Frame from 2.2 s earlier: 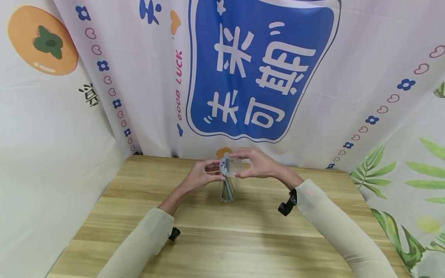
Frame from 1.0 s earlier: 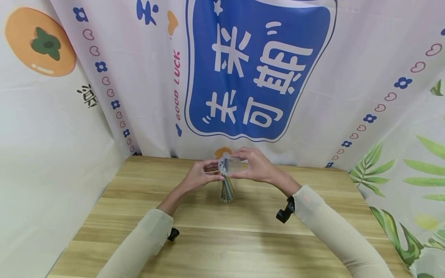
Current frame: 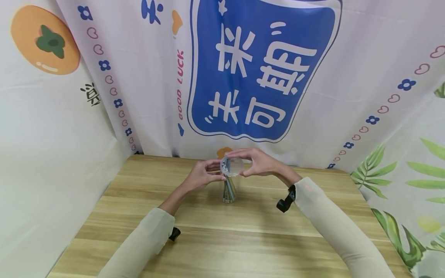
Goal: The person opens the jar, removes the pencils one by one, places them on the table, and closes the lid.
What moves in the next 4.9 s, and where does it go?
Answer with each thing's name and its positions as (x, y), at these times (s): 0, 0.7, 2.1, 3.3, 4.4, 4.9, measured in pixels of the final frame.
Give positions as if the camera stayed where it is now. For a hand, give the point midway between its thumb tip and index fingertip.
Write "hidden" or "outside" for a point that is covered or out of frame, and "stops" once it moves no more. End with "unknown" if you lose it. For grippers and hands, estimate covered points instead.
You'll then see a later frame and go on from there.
clear round plastic lid: (232, 164) (232, 164) (234, 163) (262, 175) (246, 209) (241, 216)
right hand: (227, 165) (226, 166) (229, 164) (256, 176) (240, 210) (235, 214)

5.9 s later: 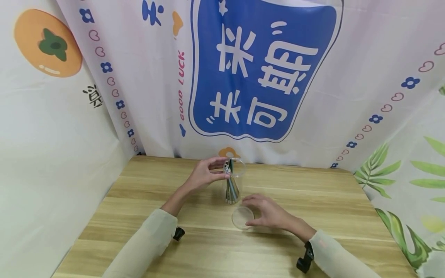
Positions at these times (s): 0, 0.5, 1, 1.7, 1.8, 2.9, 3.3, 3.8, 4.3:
right hand: (238, 213) (241, 201) (244, 187) (236, 168) (234, 166) (224, 166) stops

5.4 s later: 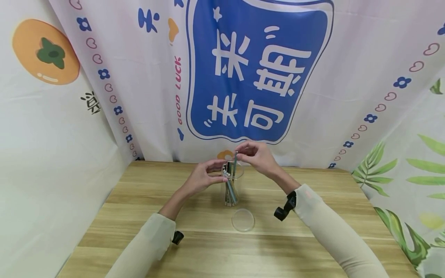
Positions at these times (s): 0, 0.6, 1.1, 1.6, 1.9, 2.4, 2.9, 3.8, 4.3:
teal pencil: (234, 171) (240, 161) (251, 145) (268, 149) (273, 168) (271, 193) (268, 204) (264, 210) (263, 213)
right hand: (230, 154) (238, 145) (257, 125) (274, 123) (273, 138) (264, 166) (262, 177) (255, 185) (253, 187)

